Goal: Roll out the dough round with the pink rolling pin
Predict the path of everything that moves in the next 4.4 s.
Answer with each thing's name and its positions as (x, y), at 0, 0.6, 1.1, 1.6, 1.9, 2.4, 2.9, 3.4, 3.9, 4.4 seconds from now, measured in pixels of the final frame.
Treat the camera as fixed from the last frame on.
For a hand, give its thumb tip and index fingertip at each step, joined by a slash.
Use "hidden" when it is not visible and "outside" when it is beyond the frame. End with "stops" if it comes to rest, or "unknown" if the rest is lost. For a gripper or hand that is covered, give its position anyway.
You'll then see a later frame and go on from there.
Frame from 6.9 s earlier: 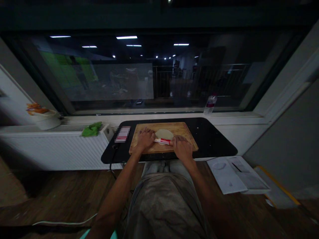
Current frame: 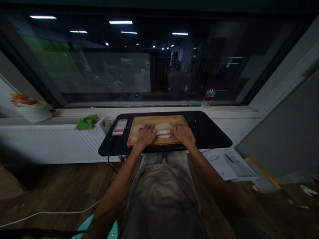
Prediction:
right hand: (175, 126)/(176, 129) (177, 130)/(177, 127) (173, 125)/(172, 124) (176, 131)/(177, 129) (176, 131)/(176, 131) (174, 125)/(175, 127) (176, 131)/(175, 130) (176, 126)/(176, 127) (176, 129)/(176, 131) (177, 133)/(177, 127)

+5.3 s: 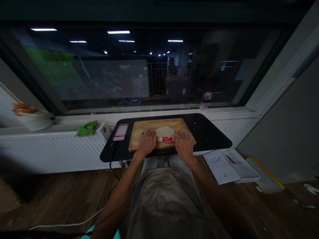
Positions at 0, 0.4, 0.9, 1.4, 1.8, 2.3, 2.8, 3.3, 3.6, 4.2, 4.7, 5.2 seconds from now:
wooden rolling pin with pink label: (166, 139) (166, 138) (166, 139) (166, 139) (166, 138) (166, 141) (166, 138) (165, 137) (166, 139) (166, 137) (165, 140) (168, 120)
right hand: (177, 135)/(176, 132) (176, 132)/(175, 134) (176, 135)/(175, 132) (176, 133)/(175, 133) (176, 132)/(175, 130) (176, 137)/(175, 133) (175, 132)/(175, 134) (175, 130)/(176, 133) (177, 134)/(175, 134) (176, 130)/(175, 132) (173, 142)/(171, 136) (175, 126)/(175, 122)

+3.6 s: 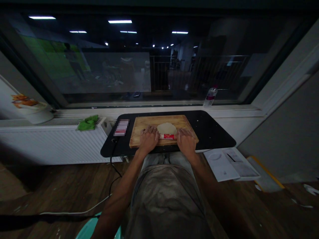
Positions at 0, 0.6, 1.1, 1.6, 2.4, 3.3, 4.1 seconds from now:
wooden rolling pin with pink label: (167, 136) (167, 134) (167, 136) (170, 117) (168, 119) (163, 125) (163, 129)
left hand: (157, 131)/(157, 129) (158, 127)/(159, 123) (156, 129)/(156, 123) (162, 133)/(158, 125) (167, 136)/(169, 132) (152, 124)/(148, 118) (150, 124)/(150, 127)
right hand: (178, 131)/(177, 131) (178, 127)/(176, 129) (175, 139)/(173, 133) (178, 123)/(177, 118) (176, 124)/(174, 119) (172, 126)/(169, 124) (177, 124)/(175, 127)

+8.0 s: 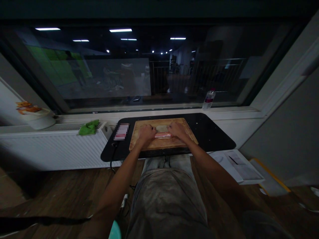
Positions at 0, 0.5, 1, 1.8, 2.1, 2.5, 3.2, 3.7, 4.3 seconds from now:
left hand: (154, 127)/(151, 130) (154, 128)/(151, 131) (155, 134)/(152, 137) (154, 127)/(151, 131) stops
right hand: (167, 125)/(170, 127) (167, 126)/(169, 128) (168, 132)/(170, 134) (166, 126)/(168, 128) (166, 124)/(168, 127) (166, 127)/(169, 129) (166, 129)/(169, 131) (168, 123)/(168, 126) (170, 125)/(173, 126)

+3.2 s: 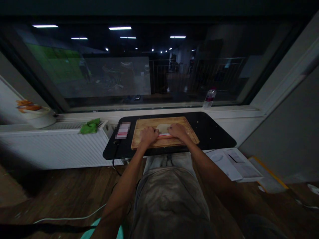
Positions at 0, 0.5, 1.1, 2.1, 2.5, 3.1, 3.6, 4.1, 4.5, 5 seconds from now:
right hand: (168, 128)/(170, 129) (169, 121)/(170, 125) (171, 123)/(174, 125) stops

